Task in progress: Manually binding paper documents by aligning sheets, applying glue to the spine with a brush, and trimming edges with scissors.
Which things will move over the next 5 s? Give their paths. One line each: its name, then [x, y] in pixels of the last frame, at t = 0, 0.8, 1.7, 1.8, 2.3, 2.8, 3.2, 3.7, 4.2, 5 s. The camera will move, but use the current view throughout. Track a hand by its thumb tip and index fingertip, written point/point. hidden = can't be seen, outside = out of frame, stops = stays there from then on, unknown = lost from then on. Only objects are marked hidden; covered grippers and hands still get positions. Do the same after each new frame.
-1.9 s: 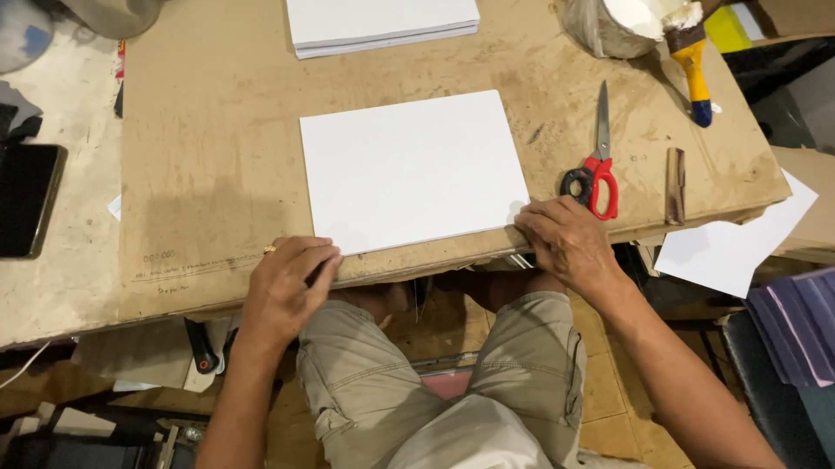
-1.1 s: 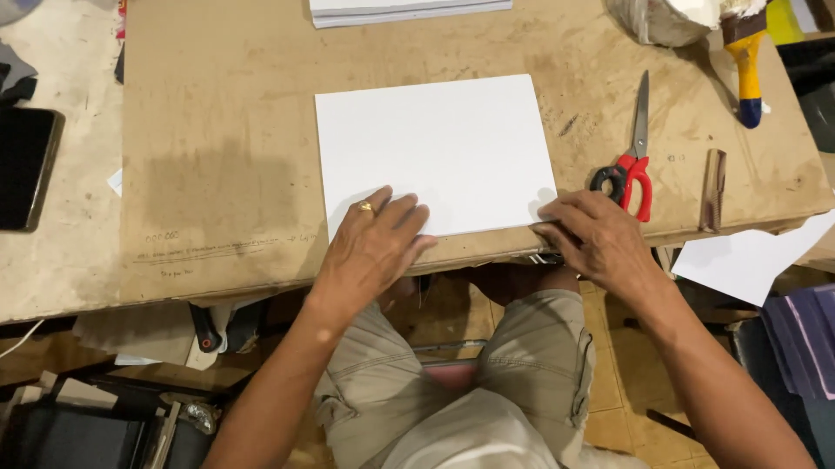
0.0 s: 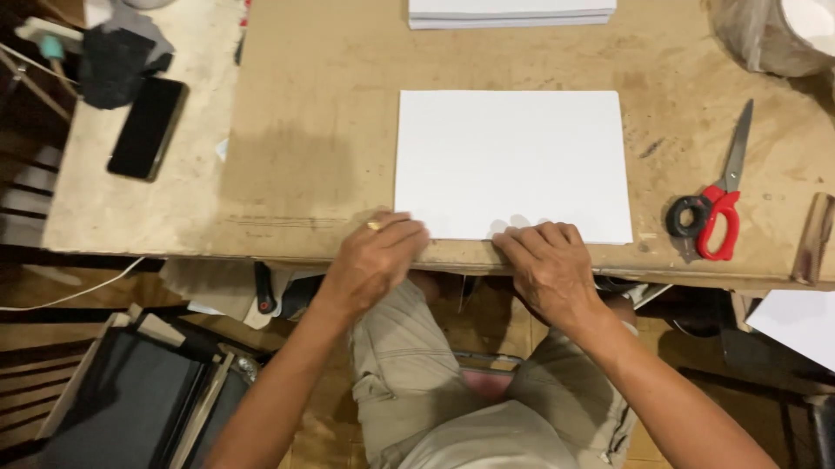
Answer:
flat brown bamboo stick: [814, 238] [814, 238] [677, 235] [514, 250] [636, 228] [431, 241] [405, 256] [490, 226] [795, 214] [796, 237]
left hand: [421, 246]/[427, 240] [410, 240]/[410, 237] [451, 222]/[456, 195] [444, 226]/[441, 182] [421, 228]/[426, 176] [405, 236]/[419, 172] [391, 216]/[418, 175] [420, 244]/[415, 177] [433, 243]/[433, 213] [441, 245]/[431, 232]
right hand: [512, 253]/[496, 239] [605, 259]/[593, 245] [627, 277]/[640, 241] [515, 286]/[515, 235] [621, 252]/[636, 210] [434, 284]/[438, 227] [415, 297]/[409, 248] [486, 277]/[496, 217] [772, 219]/[818, 194] [654, 234]/[647, 229]

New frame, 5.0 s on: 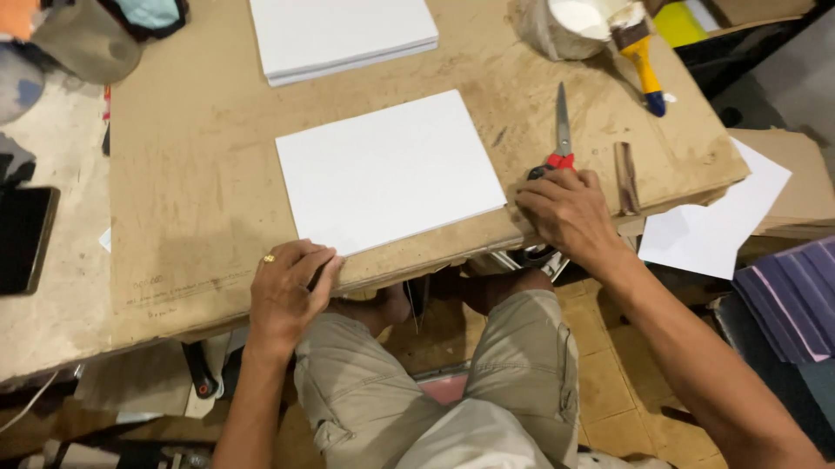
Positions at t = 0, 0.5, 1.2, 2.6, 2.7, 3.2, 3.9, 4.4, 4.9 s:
white paper booklet: [389, 172] [395, 167] [414, 128] [434, 243] [435, 243] [433, 245] [427, 255] [433, 271] [437, 292]
red and black scissors: [562, 158] [590, 174] [604, 229] [549, 360] [548, 359] [533, 366] [535, 361] [537, 362] [543, 364]
left hand: [345, 268]/[331, 259] [404, 241]/[402, 212] [361, 99]/[339, 124] [505, 296]/[478, 274] [506, 296]/[480, 273] [506, 297]/[478, 274] [456, 299]/[417, 291] [458, 318]/[444, 345] [465, 338]/[434, 319]
right hand: [521, 207]/[516, 205] [573, 206]/[585, 191] [581, 261]/[594, 257] [543, 394]/[529, 417] [535, 393]/[527, 417] [509, 397]/[528, 418] [511, 393]/[524, 410] [507, 389]/[535, 411] [509, 389]/[518, 398]

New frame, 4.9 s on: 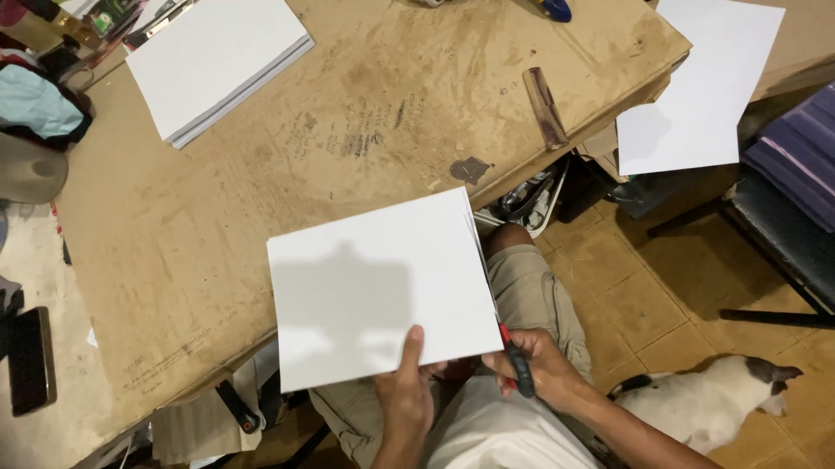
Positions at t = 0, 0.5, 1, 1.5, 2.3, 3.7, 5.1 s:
white paper booklet: [384, 290] [385, 297] [391, 309] [387, 314] [312, 246] [337, 252] [366, 293]
red and black scissors: [504, 331] [506, 333] [506, 327] [504, 322] [505, 349] [475, 348] [485, 354]
left hand: [418, 329]/[394, 315] [420, 337]/[404, 320] [425, 354]/[415, 339] [428, 377]/[418, 349] [392, 294]/[376, 277] [421, 310]/[423, 321] [392, 366]/[367, 345]
right hand: [484, 362]/[495, 368] [490, 366]/[492, 368] [491, 355]/[495, 363] [487, 350]/[493, 361] [494, 384]/[516, 389] [468, 388]/[500, 397] [472, 384]/[494, 399]

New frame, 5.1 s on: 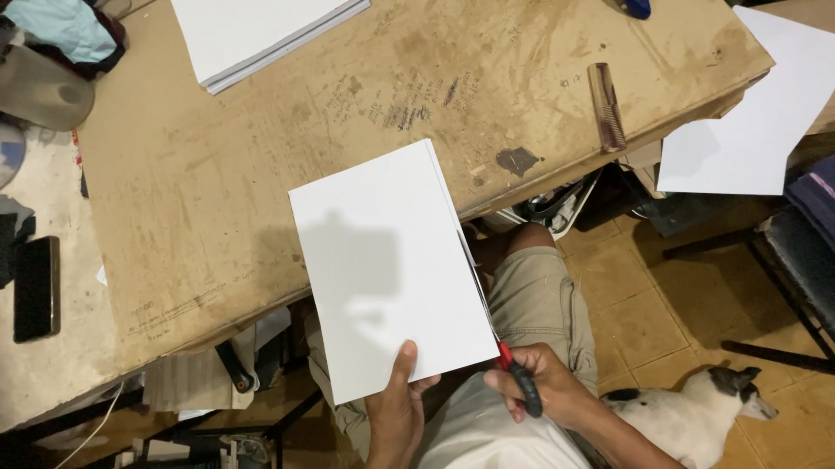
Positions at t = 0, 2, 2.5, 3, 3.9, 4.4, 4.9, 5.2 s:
white paper booklet: [390, 270] hidden hidden [372, 316] [351, 238] stops
red and black scissors: [502, 348] [507, 334] [507, 332] [516, 315] [499, 334] [490, 326] stops
right hand: [485, 376]/[506, 394] [486, 369]/[484, 368] [495, 366]/[506, 374] [496, 339]/[513, 359] [499, 372]/[507, 395] [487, 363]/[497, 378] [480, 367]/[506, 380] [480, 367]/[504, 381]

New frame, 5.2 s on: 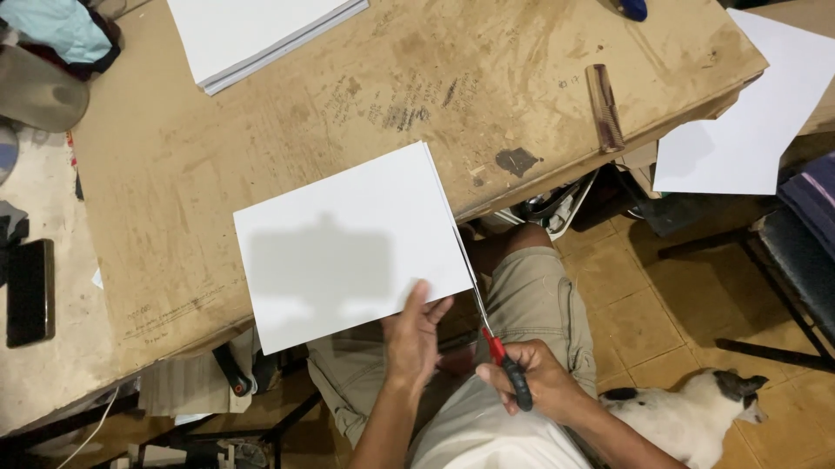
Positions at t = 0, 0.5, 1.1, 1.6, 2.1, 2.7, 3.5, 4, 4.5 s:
white paper booklet: [352, 248] [375, 286] [377, 286] [383, 308] [382, 308] [300, 270] [334, 254] [386, 270] [228, 3]
red and black scissors: [489, 334] [503, 339] [504, 347] [504, 327] [504, 328] [584, 99] [506, 83] [503, 65] [503, 65]
left hand: [421, 286]/[421, 283] [424, 325]/[404, 307] [425, 328]/[408, 310] [431, 357]/[409, 332] [427, 359]/[427, 347] [242, 383]/[265, 348] [367, 331]/[370, 293] [335, 323]/[339, 307] [162, 78]/[131, 60]
right hand: [479, 371]/[502, 385] [485, 368]/[507, 384] [486, 375]/[510, 389] [487, 362]/[501, 369] [486, 359]/[495, 366] [543, 145]/[579, 149] [519, 109]/[526, 105] [460, 269]/[489, 233] outside

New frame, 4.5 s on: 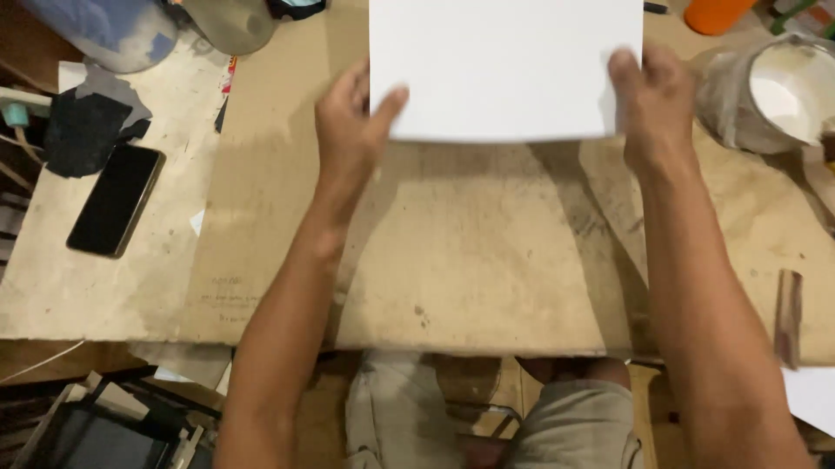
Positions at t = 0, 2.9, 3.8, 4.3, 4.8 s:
white paper booklet: [504, 55] hidden [474, 25] stops
orange and white training manual: hidden outside outside [607, 314] [494, 257]
right hand: [621, 55]/[626, 74] outside outside [793, 365]/[744, 333] [614, 265]/[612, 251]

